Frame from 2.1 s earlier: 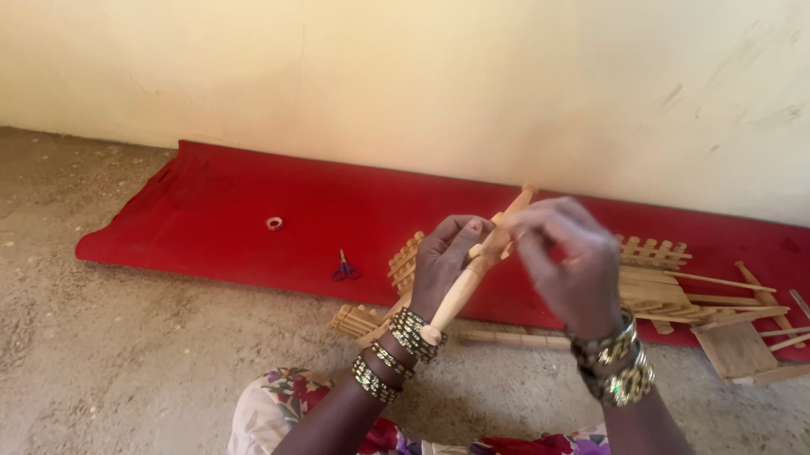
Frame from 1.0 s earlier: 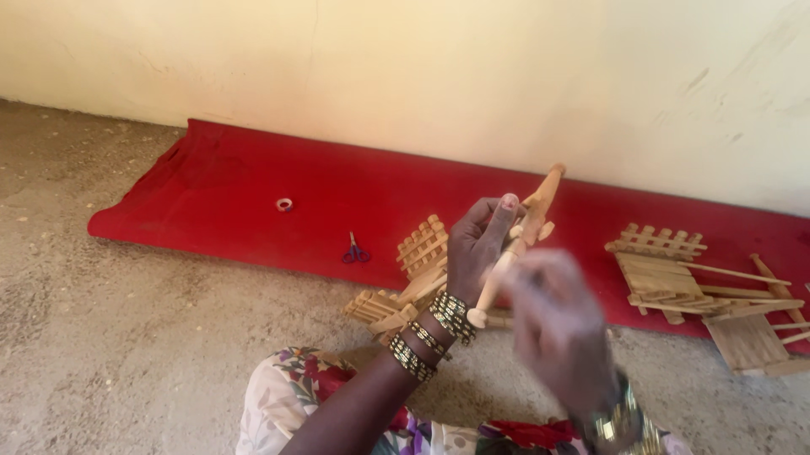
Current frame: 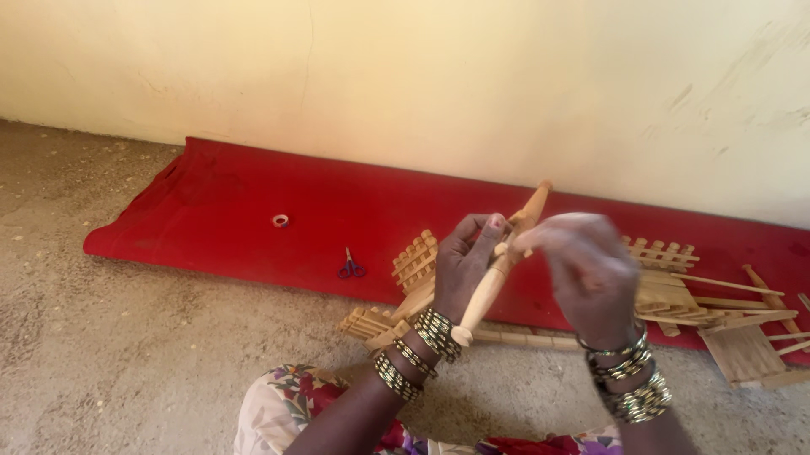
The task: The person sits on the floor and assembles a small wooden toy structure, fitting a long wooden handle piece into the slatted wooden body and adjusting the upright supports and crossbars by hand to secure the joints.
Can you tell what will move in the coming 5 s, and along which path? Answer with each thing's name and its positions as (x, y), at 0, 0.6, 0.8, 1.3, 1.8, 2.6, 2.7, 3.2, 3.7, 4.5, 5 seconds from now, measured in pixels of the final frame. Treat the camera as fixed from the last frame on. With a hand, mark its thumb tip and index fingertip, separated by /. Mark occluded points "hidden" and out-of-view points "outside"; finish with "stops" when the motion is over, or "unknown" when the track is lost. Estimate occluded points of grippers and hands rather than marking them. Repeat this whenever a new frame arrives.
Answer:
wooden toy cart with yoke handle: (481, 293) (482, 294) (478, 294) (479, 301) (463, 292) (477, 291) (466, 284) (425, 255) (428, 260) stops
left hand: (495, 220)/(510, 229) (495, 232)/(504, 240) (486, 229)/(496, 235) (489, 235)/(500, 240) (471, 225)/(481, 230) (488, 219)/(505, 227) (476, 210)/(495, 222) (424, 181)/(450, 191) (426, 186)/(453, 194) (426, 180)/(453, 188) (428, 178)/(453, 187)
right hand: (550, 234)/(539, 236) (557, 206)/(551, 206) (536, 224)/(531, 218) (539, 207)/(524, 209) (533, 200)/(531, 190) (516, 223)/(505, 237) (536, 219)/(522, 227) (458, 253)/(448, 248) (464, 253)/(464, 255) (449, 265)/(445, 259) (451, 270)/(448, 262)

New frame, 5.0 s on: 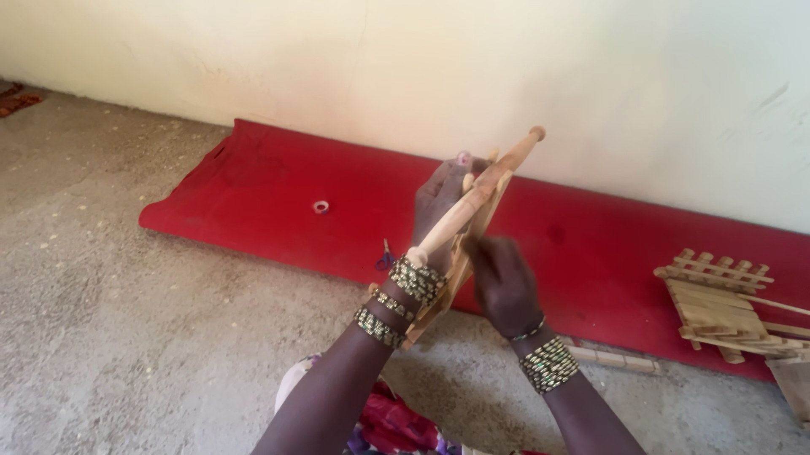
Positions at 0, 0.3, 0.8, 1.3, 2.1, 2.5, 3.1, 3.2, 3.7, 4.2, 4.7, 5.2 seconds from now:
left hand: (464, 155)/(490, 168) (476, 163)/(490, 164) (447, 153)/(471, 164) (448, 162)/(475, 174) (460, 162)/(468, 179) (465, 169)/(476, 177) (466, 167)/(478, 174) (462, 168)/(473, 176) (456, 214)/(460, 223) (414, 204)/(460, 215) (460, 215)/(459, 203) (474, 203)/(470, 193)
right hand: (479, 259)/(477, 250) (453, 300)/(450, 290) (465, 261)/(467, 260) (493, 205)/(494, 197) (466, 269)/(466, 265) (460, 292)/(457, 287) (452, 297)/(450, 293) (461, 284)/(458, 281) (460, 258)/(460, 251) (467, 242)/(462, 223) (493, 254)/(494, 252) (471, 278)/(466, 274)

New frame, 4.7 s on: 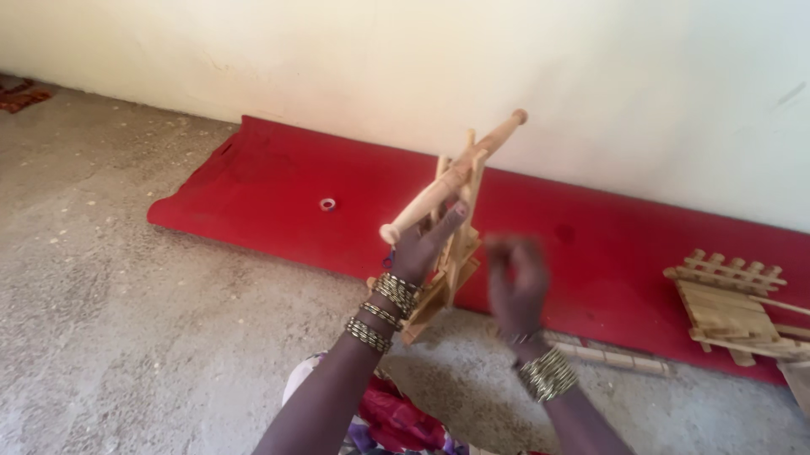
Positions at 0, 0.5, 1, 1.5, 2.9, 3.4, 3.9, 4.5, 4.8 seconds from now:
wooden toy cart with yoke handle: (456, 245) (456, 244) (449, 238) (446, 235) (466, 222) (448, 235) (466, 242) (440, 216) (430, 201)
left hand: (459, 209)/(459, 196) (474, 197)/(470, 186) (461, 200)/(460, 200) (427, 185)/(447, 193) (471, 168)/(485, 183) (471, 185)/(472, 196) (480, 179)/(485, 205) (469, 212)/(421, 174) (449, 200)/(431, 189)
right hand: (493, 251)/(494, 249) (470, 276)/(465, 272) (457, 262)/(455, 264) (471, 224)/(471, 221) (454, 240)/(449, 228) (466, 231)/(466, 225) (547, 149)/(540, 153) (473, 176)/(471, 163) (451, 225)/(450, 223)

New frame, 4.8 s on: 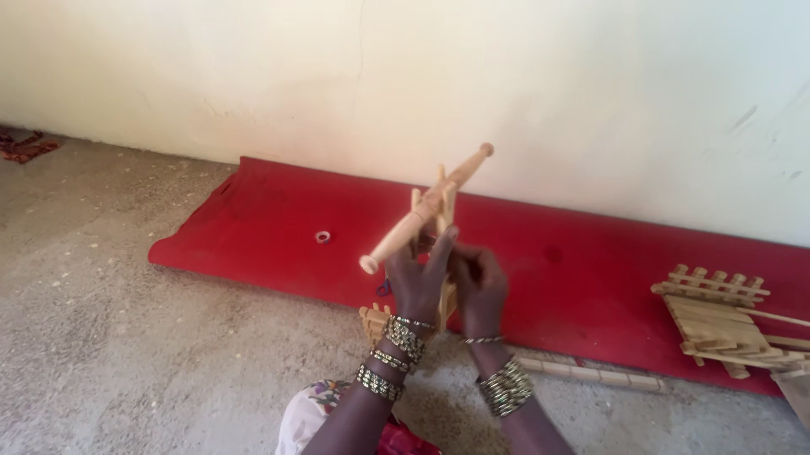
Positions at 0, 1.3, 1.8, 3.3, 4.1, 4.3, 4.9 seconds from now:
wooden toy cart with yoke handle: (433, 234) (436, 262) (432, 257) (449, 266) (452, 249) (444, 255) (419, 251)
left hand: (454, 233)/(433, 221) (446, 283)/(440, 275) (429, 271)/(437, 269) (449, 274)/(451, 276) (440, 251)/(449, 239) (427, 232)/(431, 217) (413, 222)/(423, 214)
right hand: (456, 258)/(455, 256) (447, 321)/(443, 318) (447, 277)/(446, 271) (468, 306)/(469, 302) (449, 277)/(448, 273) (427, 286)/(425, 277) (421, 256)/(418, 242)

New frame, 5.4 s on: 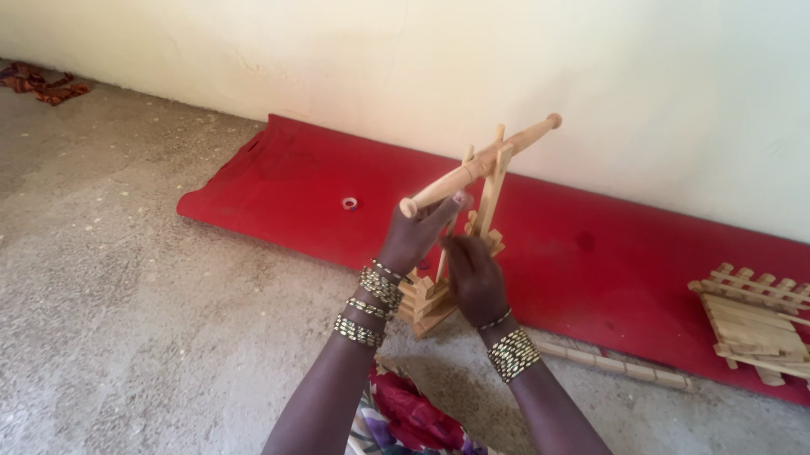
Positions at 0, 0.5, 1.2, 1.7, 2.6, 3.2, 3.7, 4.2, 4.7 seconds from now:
wooden toy cart with yoke handle: (466, 227) (488, 235) (504, 237) (498, 245) (493, 244) (490, 244) (488, 243) (495, 246) (504, 250)
left hand: (456, 198)/(460, 184) (489, 219)/(489, 207) (512, 192)/(511, 189) (509, 190)/(509, 189) (497, 190)/(496, 188) (492, 213)/(506, 198) (484, 196)/(504, 195) (502, 198)/(506, 194) (512, 206)/(515, 167)
right hand: (451, 257)/(445, 241) (487, 264)/(488, 262) (488, 273)/(485, 270) (482, 293)/(476, 284) (517, 268)/(514, 267) (537, 230)/(538, 217) (510, 254)/(501, 233) (505, 235)/(511, 226) (557, 216)/(558, 212)

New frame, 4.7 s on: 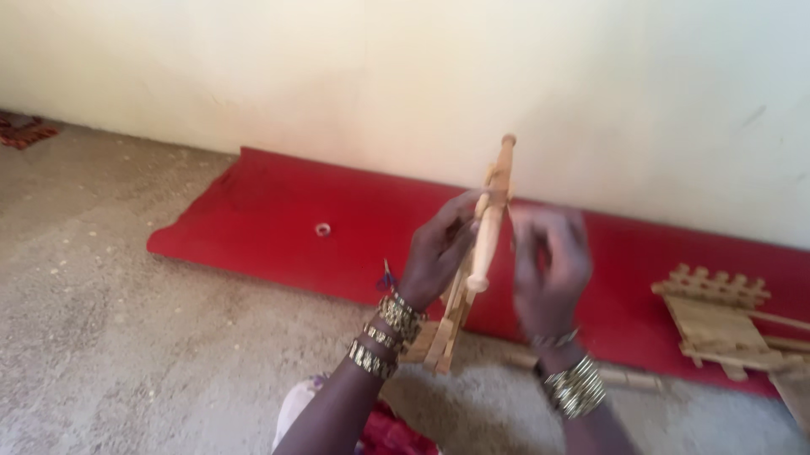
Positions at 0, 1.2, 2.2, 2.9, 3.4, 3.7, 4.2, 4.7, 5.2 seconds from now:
wooden toy cart with yoke handle: (473, 268) (487, 273) (479, 274) (487, 273) (473, 266) (468, 265) (454, 253) (455, 257) (440, 258)
left hand: (478, 224)/(478, 187) (497, 236)/(503, 197) (488, 234)/(493, 202) (502, 249)/(498, 199) (481, 244)/(477, 196) (463, 243)/(469, 204) (463, 264)/(461, 255) (460, 275)/(452, 270) (454, 279)/(438, 277)
right hand: (520, 232)/(521, 228) (525, 187)/(516, 191) (557, 134)/(543, 138) (541, 167)/(536, 167) (532, 154)/(528, 152) (503, 226)/(501, 220) (474, 264)/(472, 256) (462, 310)/(459, 306) (456, 320)/(455, 316)

